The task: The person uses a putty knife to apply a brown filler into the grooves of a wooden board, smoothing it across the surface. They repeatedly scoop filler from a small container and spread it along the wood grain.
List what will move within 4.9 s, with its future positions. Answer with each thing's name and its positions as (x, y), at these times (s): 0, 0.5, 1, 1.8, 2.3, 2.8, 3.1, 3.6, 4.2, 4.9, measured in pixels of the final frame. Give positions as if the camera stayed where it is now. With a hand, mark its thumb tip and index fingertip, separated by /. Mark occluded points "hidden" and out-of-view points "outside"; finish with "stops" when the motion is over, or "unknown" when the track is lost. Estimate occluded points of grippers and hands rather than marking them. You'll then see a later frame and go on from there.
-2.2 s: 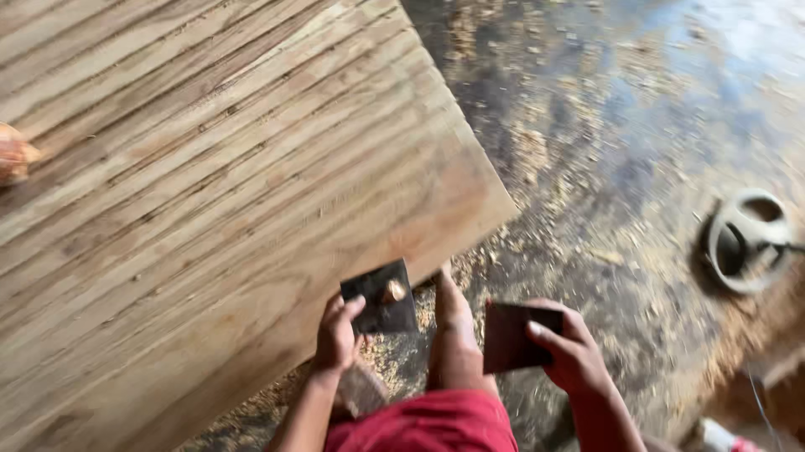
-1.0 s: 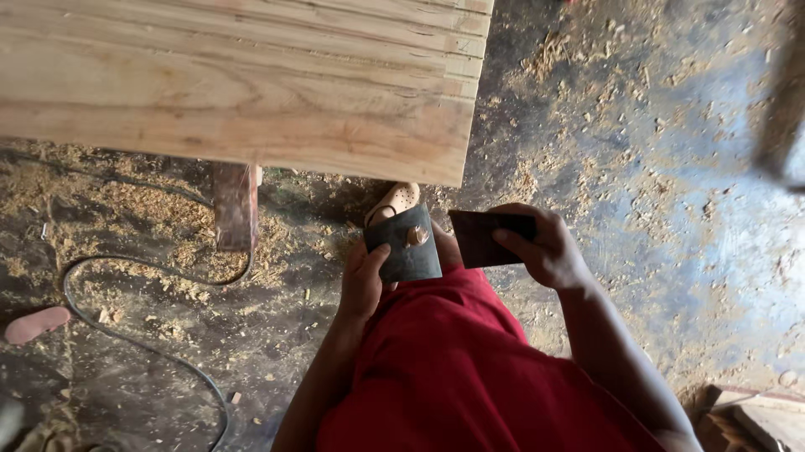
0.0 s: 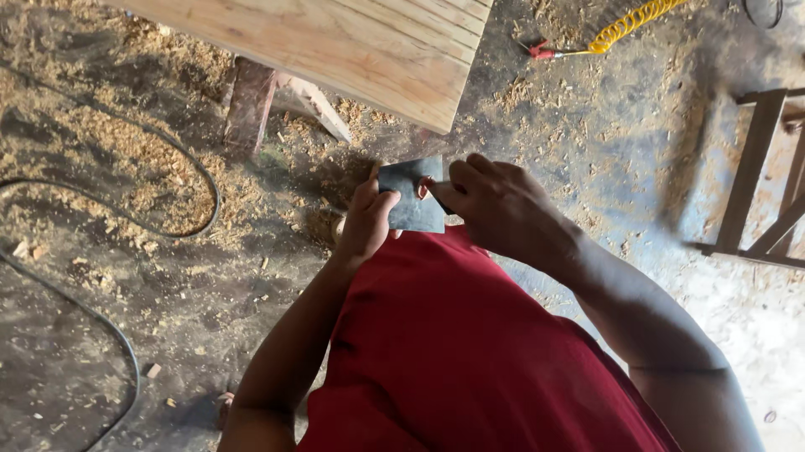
square metal scraper with a blob of brown filler: (413, 195) (408, 205) (415, 213) (529, 163) (585, 118) (609, 18) outside outside outside outside
dark flat metal putty scraper: (440, 195) (431, 213) (448, 231) (596, 160) (677, 102) outside outside outside outside outside
left hand: (392, 193)/(396, 192) (390, 202)/(397, 185) (397, 210)/(405, 211) (514, 158)/(524, 152) (567, 115)/(568, 115) (592, 13)/(598, 16) outside outside outside outside
right hand: (449, 224)/(436, 197) (448, 214)/(417, 206) (456, 227)/(428, 226) (610, 145)/(580, 153) (695, 92)/(661, 96) outside outside outside outside outside

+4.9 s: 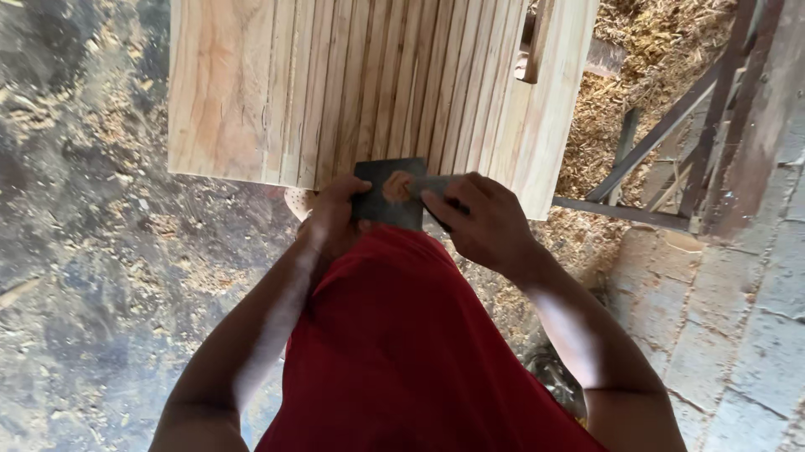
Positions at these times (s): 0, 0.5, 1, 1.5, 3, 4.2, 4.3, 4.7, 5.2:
square metal scraper with a blob of brown filler: (389, 193) (356, 178) (362, 209) (391, 171) (354, 176) (300, 167) stops
dark flat metal putty scraper: (440, 197) (455, 155) (444, 145) (405, 109) (360, 122) (309, 119) (304, 117) (306, 138) (295, 131)
left hand: (362, 179)/(367, 182) (331, 174)/(345, 170) (344, 220)/(320, 190) (384, 183)/(386, 169) (348, 191)/(350, 175) (288, 178)/(295, 167) stops
right hand: (444, 214)/(427, 198) (455, 167)/(438, 157) (438, 132)/(427, 136) (404, 95)/(393, 98) (361, 105)/(351, 111) (320, 124)/(308, 133) (315, 121)/(302, 130) (315, 145)/(303, 147) (309, 147)/(297, 150)

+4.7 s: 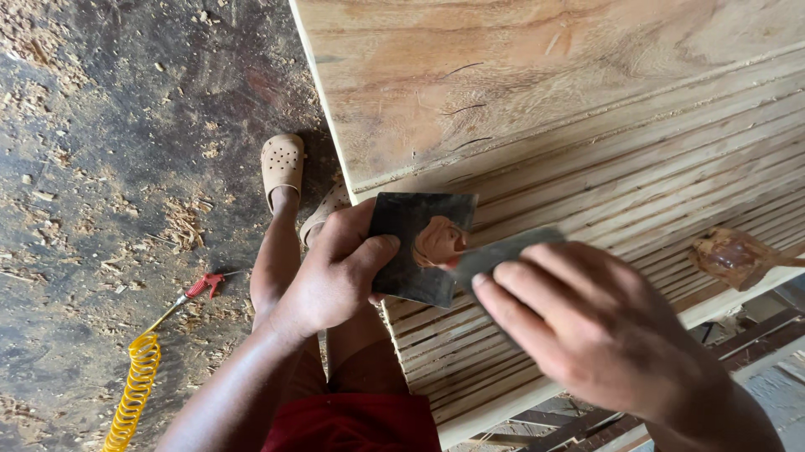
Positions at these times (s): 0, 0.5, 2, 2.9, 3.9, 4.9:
square metal scraper with a blob of brown filler: (420, 247) (427, 247) (420, 241) (417, 241) (434, 274) (306, 204)
dark flat metal putty scraper: (506, 271) (515, 252) (506, 265) (503, 256) (500, 297) (520, 220)
left hand: (394, 244)/(413, 233) (402, 242)/(418, 235) (393, 240)/(412, 220) (379, 231)/(403, 210) (390, 245)/(422, 223) (261, 207)/(286, 175)
right hand: (499, 292)/(487, 272) (492, 285)/(480, 267) (495, 284)/(487, 266) (513, 260)/(501, 237) (517, 272)/(501, 264) (529, 225)/(517, 216)

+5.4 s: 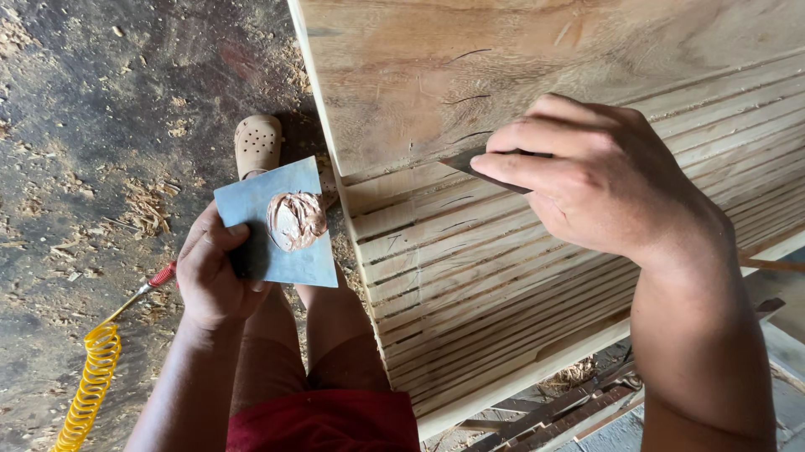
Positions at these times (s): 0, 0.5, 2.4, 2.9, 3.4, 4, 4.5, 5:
square metal scraper with a blob of brown filler: (278, 226) (275, 226) (427, 186) (276, 280) (310, 278) (277, 305) (279, 305) (361, 302)
dark flat metal putty scraper: (493, 169) (503, 190) (508, 281) (410, 380) (430, 396) (480, 364) (503, 365) (571, 326)
left hand: (232, 230)/(260, 190) (229, 229)/(257, 198) (355, 195)/(377, 184) (233, 288)/(269, 266) (286, 288)/(306, 249) (255, 311)/(277, 294) (263, 315)/(272, 295) (345, 326)/(335, 282)
right hand: (520, 163)/(490, 171) (519, 178)/(488, 193) (524, 294)/(523, 287) (420, 377)/(410, 358) (437, 391)/(428, 378) (490, 363)/(480, 349) (515, 364)/(507, 345) (576, 327)/(574, 315)

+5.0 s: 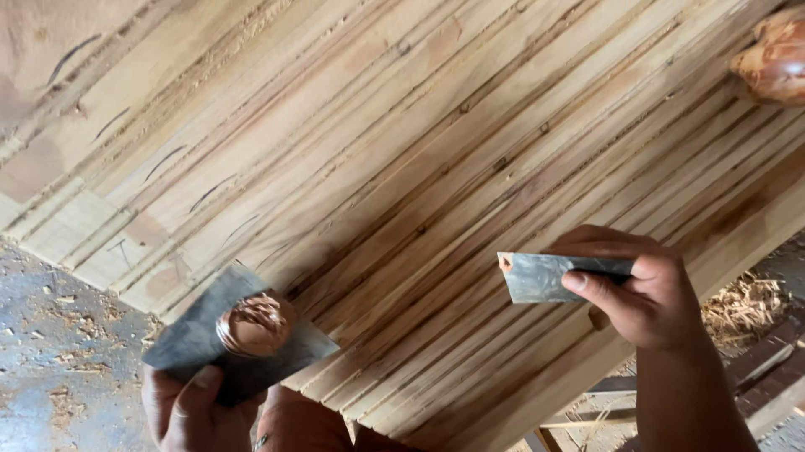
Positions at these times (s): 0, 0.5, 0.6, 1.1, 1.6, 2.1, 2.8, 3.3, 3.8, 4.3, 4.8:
square metal scraper with a blob of brown filler: (239, 336) (242, 336) (230, 345) (197, 375) (193, 375) (202, 371) (198, 372) (189, 370) (229, 351) (346, 296) (395, 299)
dark flat metal putty scraper: (560, 277) (570, 275) (574, 283) (530, 347) (521, 363) (521, 365) (521, 366) (528, 386) (559, 378) (519, 330) (514, 314)
left hand: (205, 375)/(190, 324) (216, 373)/(187, 338) (199, 381)/(193, 335) (181, 425)/(183, 381) (169, 417)/(167, 372) (187, 411)/(177, 363) (180, 407)/(173, 358) (176, 414)/(175, 385) (214, 395)/(183, 345) (317, 317)/(317, 273) (370, 316)/(378, 276)
right hand: (570, 276)/(558, 258) (580, 272)/(567, 256) (581, 282)/(566, 266) (543, 344)/(531, 326) (530, 360)/(517, 344) (531, 367)/(516, 350) (528, 367)/(514, 352) (533, 394)/(514, 382) (570, 384)/(553, 368) (532, 328)/(521, 309) (531, 310)/(517, 287)

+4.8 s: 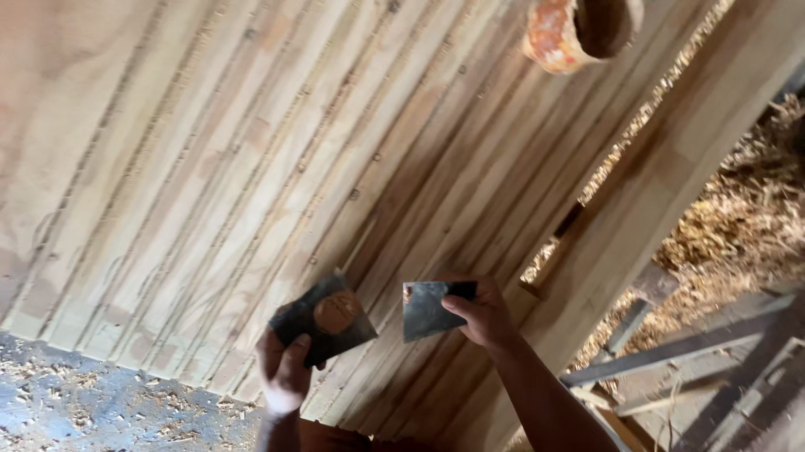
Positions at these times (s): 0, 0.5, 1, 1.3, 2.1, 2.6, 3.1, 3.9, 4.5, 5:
square metal scraper with a blob of brown filler: (323, 321) (320, 320) (318, 326) (305, 335) (368, 344) (379, 338) stops
dark flat metal putty scraper: (436, 309) (436, 297) (452, 273) (431, 256) (374, 185) (388, 154) (394, 154) (400, 147) (405, 148) (401, 141)
left hand: (303, 339)/(306, 307) (295, 335)/(306, 306) (291, 335)/(310, 309) (281, 347)/(297, 314) (346, 356)/(366, 326) (360, 352)/(373, 317) (360, 351)/(375, 316) (361, 353)/(380, 322) stops
right hand: (448, 302)/(436, 285) (447, 290)/(439, 275) (465, 268)/(451, 247) (443, 254)/(433, 228) (382, 177)/(368, 192) (389, 145)/(384, 159) (391, 159)/(384, 164) (394, 165)/(389, 165) (409, 125)/(402, 148) (401, 152)/(399, 154)

